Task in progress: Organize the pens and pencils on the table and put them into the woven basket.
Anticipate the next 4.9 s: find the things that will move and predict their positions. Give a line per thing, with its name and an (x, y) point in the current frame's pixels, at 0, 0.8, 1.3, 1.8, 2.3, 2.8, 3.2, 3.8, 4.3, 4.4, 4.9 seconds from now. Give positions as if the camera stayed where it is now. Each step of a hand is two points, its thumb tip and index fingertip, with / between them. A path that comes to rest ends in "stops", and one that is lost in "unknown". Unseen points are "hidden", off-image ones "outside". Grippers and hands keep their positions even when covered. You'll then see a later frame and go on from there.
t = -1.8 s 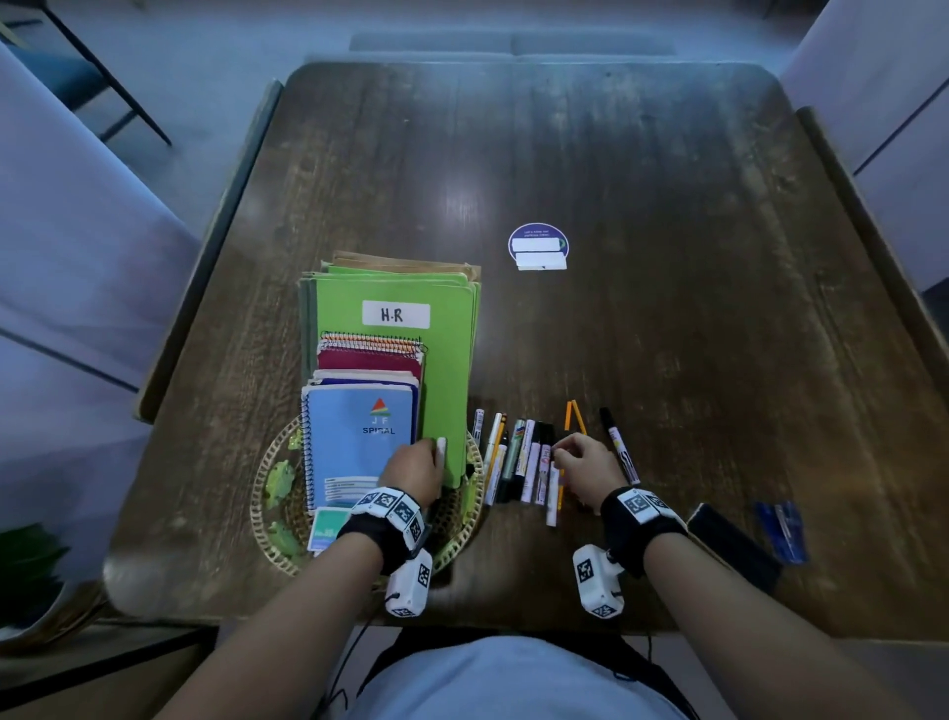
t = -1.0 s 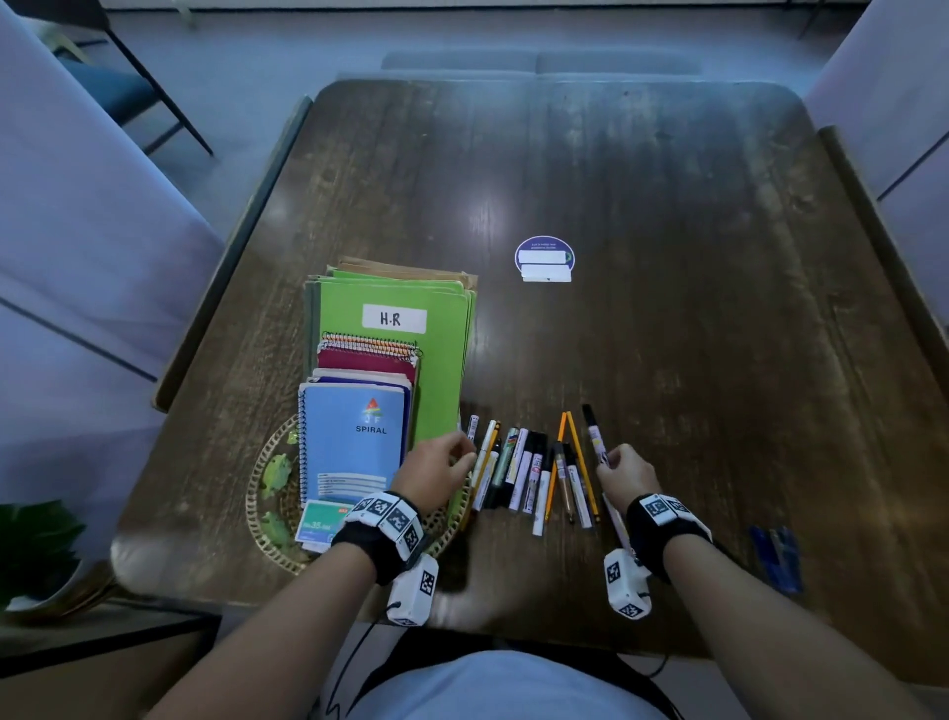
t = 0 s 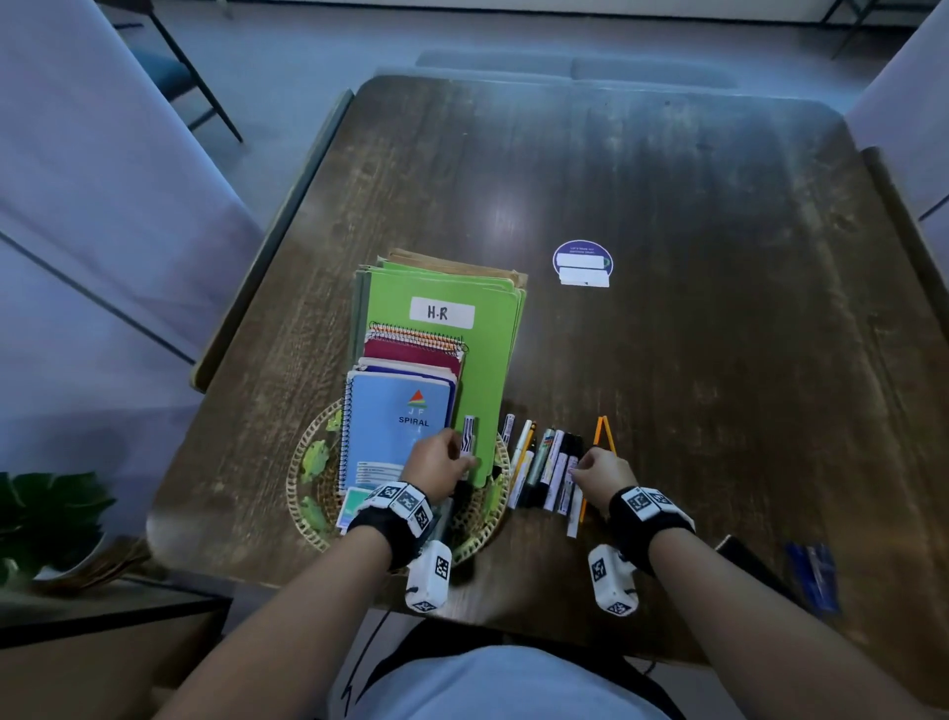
white marker: (575, 508) (568, 502) (539, 447) (483, 420) (474, 446) (474, 448) hidden hidden hidden hidden hidden
purple patterned marker: (568, 484) (568, 484) (568, 484) (568, 484) (568, 484) (568, 484) (554, 485) (510, 394) (484, 445) (485, 450) hidden
left hand: (475, 455)/(459, 448) (481, 455)/(478, 450) (518, 453)/(531, 424) (487, 436)/(473, 429) (487, 469)/(468, 460) (485, 455)/(468, 450) (500, 440)/(493, 440) (513, 425)/(506, 415) (483, 473)/(470, 462) (484, 478)/(471, 469) (502, 457)/(488, 446)
right hand: (576, 468)/(580, 473) (564, 490)/(577, 501) (537, 443)/(544, 437) (507, 412)/(501, 426) (579, 472)/(580, 478) (572, 473)/(555, 454) (570, 468)/(559, 457) (512, 412)/(501, 416) (563, 445)/(555, 446) (566, 461)/(552, 458) (560, 476)/(539, 454)

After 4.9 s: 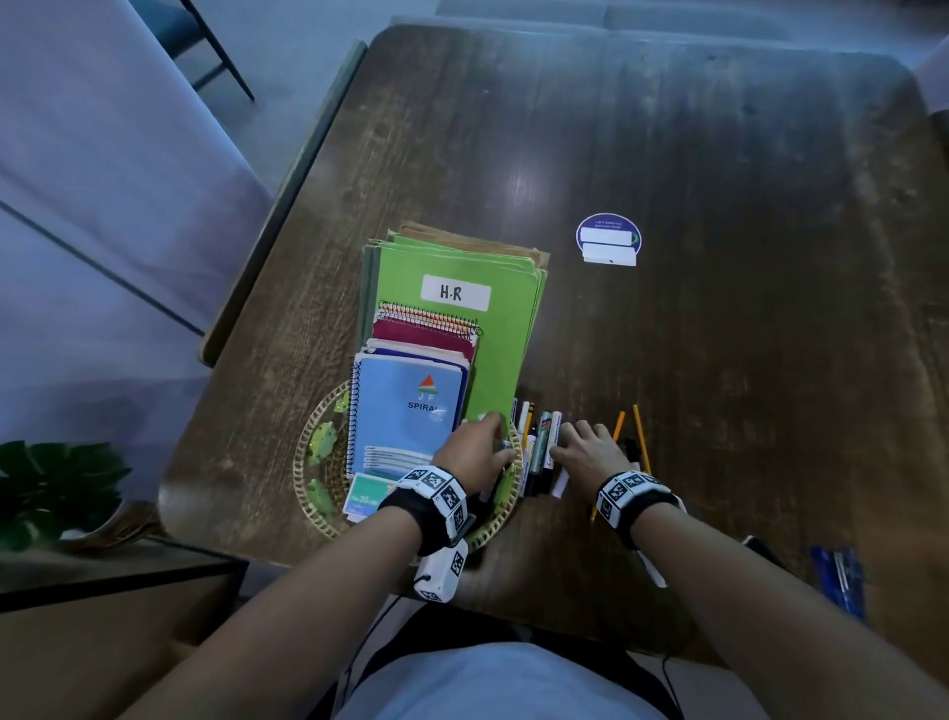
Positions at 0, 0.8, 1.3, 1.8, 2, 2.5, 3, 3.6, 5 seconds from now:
pale lilac marker: (560, 481) (539, 393) (480, 430) (467, 440) hidden hidden hidden hidden hidden
pale pink marker with black cap: (553, 439) (553, 439) (553, 439) (553, 439) (554, 430) (521, 404) (479, 420) (474, 431) hidden
green marker with black cap: (540, 444) (540, 444) (540, 444) (540, 444) (540, 444) (540, 444) (540, 444) (543, 446) (486, 437)
left hand: (514, 448)/(499, 436) (543, 420)/(534, 412) (484, 446)/(470, 434) (473, 430)/(461, 431) (484, 423)/(472, 425) (526, 432)/(518, 428) (474, 439)/(468, 443) (488, 458)/(460, 466) (491, 461)/(469, 452)
right hand: (574, 468)/(553, 444) (535, 410)/(529, 407) (559, 415)/(557, 423) (546, 448)/(554, 459) (553, 438)/(557, 450) (523, 420)/(524, 423) (546, 434)/(547, 439) (539, 453)/(545, 460) (521, 446)/(529, 457)

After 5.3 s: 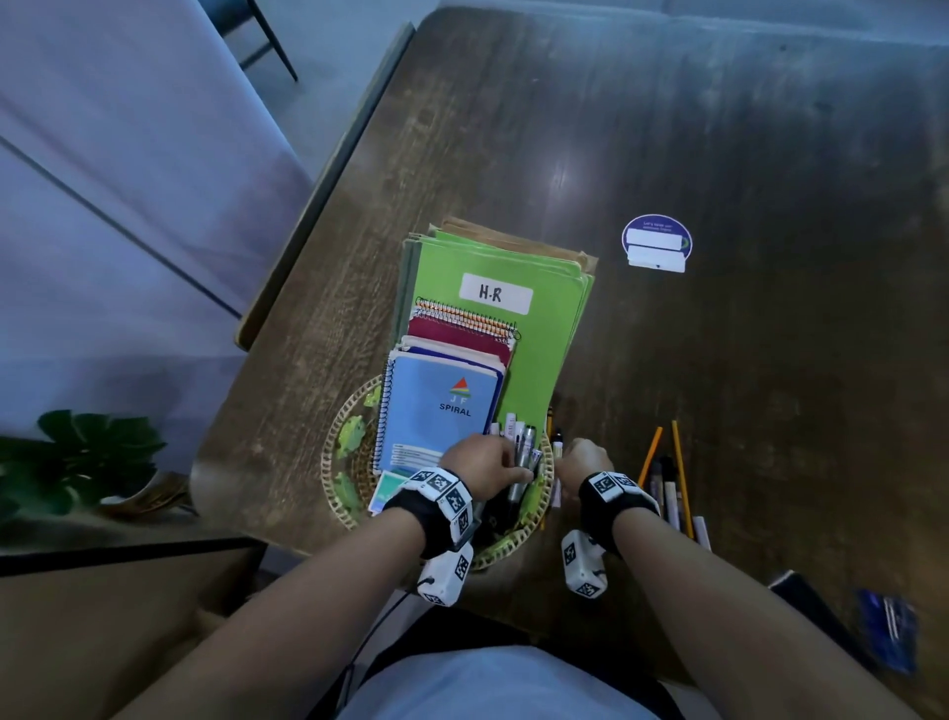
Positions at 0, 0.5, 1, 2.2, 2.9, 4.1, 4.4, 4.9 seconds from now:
short white marker: (558, 474) (593, 438) (566, 408) (516, 437) hidden hidden hidden hidden
thin white pen: hidden hidden hidden (556, 450) (580, 436) (521, 436) hidden hidden
white marker with dark cap: (657, 487) hidden hidden hidden hidden (665, 509) (654, 492) (590, 469)
left hand: (531, 470)/(505, 473) (566, 435)/(584, 408) (553, 417)/(550, 412) (516, 430)/(506, 435) (536, 442)/(531, 447) (532, 435)/(512, 437) (563, 452)/(555, 455) (572, 455)/(592, 420)
right hand: (560, 460)/(563, 466) (576, 424)/(579, 431) (613, 386)/(590, 418) (560, 448)/(567, 454) (583, 434)/(577, 430) (664, 487)/(671, 497) (653, 490)/(659, 496) (572, 438)/(569, 441)

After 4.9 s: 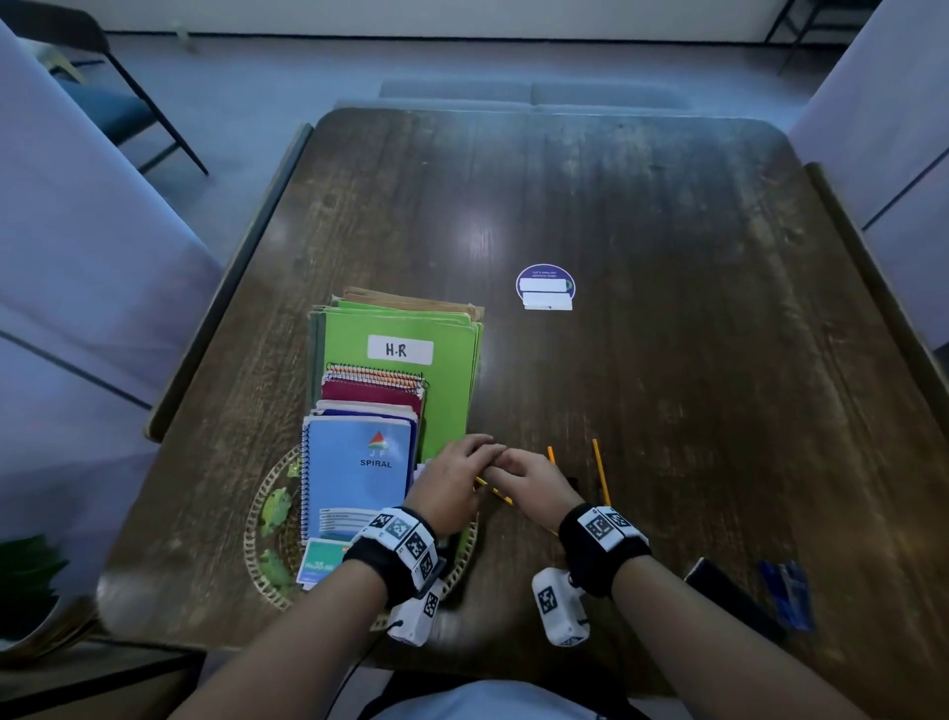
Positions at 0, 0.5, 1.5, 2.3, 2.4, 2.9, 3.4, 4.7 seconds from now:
white marker with dark cap: (509, 498) (438, 484) hidden hidden hidden hidden hidden hidden
pale marker with black cap: hidden hidden (580, 506) (465, 469) (454, 460) (436, 483) hidden hidden
slim dark pen: hidden hidden hidden hidden (587, 499) (587, 499) (598, 504) (429, 494)
left hand: (487, 486)/(501, 450) (444, 476)/(441, 473) (487, 467)/(472, 482) (463, 475)/(458, 470) (451, 479)/(442, 485) (454, 509)/(425, 510) (493, 489)/(475, 502) (442, 497)/(427, 500)
right hand: (482, 470)/(482, 474) (441, 458)/(452, 451) (581, 507)/(588, 506) (469, 459)/(466, 459) (471, 475)/(452, 465) (471, 471)/(475, 471) (593, 524)/(606, 519) (507, 476)/(496, 481)

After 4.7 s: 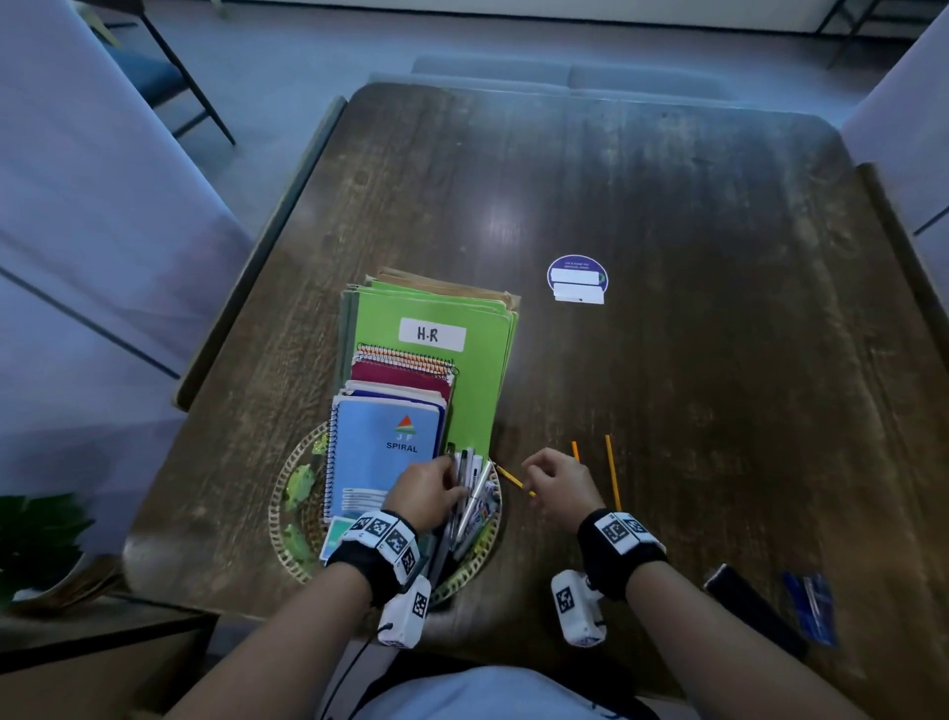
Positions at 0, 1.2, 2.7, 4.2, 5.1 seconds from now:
lilac marker with black cap: hidden (636, 530) (465, 485) hidden hidden
blue and white marker: hidden hidden hidden (514, 433) (463, 439)
left hand: (466, 485)/(451, 487) (583, 497)/(574, 501) (466, 486)/(447, 489) (466, 477)/(461, 484) (468, 457)/(464, 429)
right hand: (533, 468)/(522, 473) (633, 511)/(637, 509) (503, 467)/(508, 468) (514, 438)/(518, 440) (491, 439)/(493, 452)

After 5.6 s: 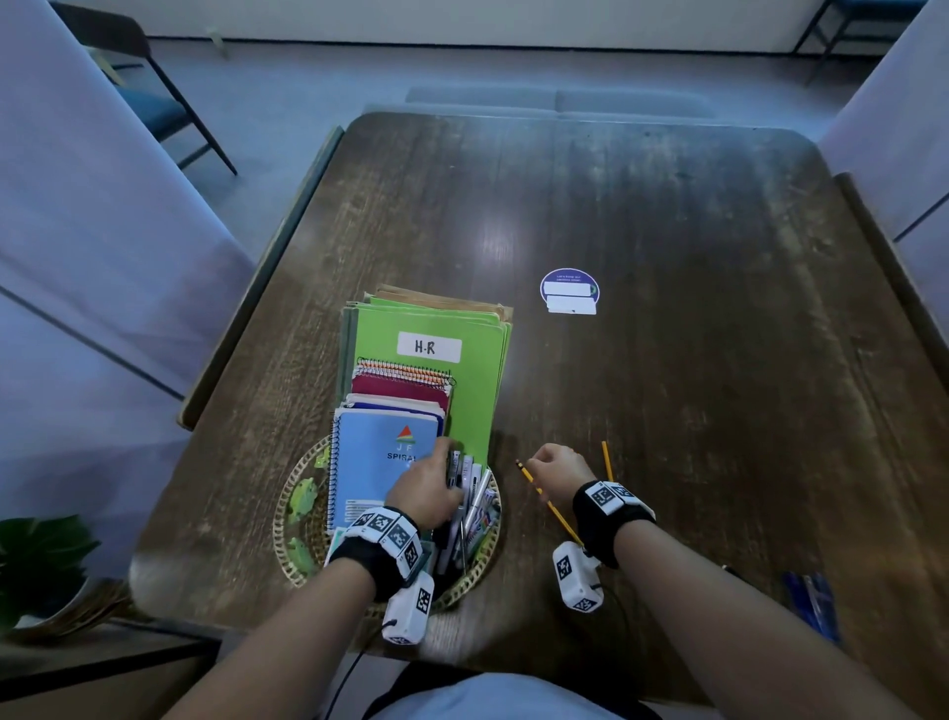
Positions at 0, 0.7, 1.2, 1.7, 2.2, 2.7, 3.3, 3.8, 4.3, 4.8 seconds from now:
yellow pencil with eraser: (549, 502) (547, 498) (508, 472) (466, 481) (467, 492) (467, 500) stops
orange pencil: (580, 460) (580, 460) (580, 460) (580, 460) (580, 460) (572, 497) (476, 469) (456, 483) (465, 497) (463, 506)
yellow pencil: (608, 462) (608, 462) (608, 462) (608, 462) (608, 462) (608, 462) (608, 462) (608, 462) (600, 488) (477, 471)
left hand: (458, 491)/(460, 449) (464, 470)/(467, 468) (503, 452)/(503, 453) (474, 457)/(465, 456) (475, 469)/(466, 462) (476, 473)/(472, 465) (484, 467)/(482, 463) (463, 474)/(455, 466) (470, 470)/(464, 469) (490, 460)/(482, 466)
right hand: (531, 462)/(532, 472) (557, 511)/(559, 509) (506, 471)/(512, 477) (522, 464)/(526, 476) (578, 485)/(588, 480) (574, 497)/(576, 501) (497, 470)/(478, 465) (569, 479)/(570, 475) (603, 497)/(606, 497) (484, 483)/(490, 488)

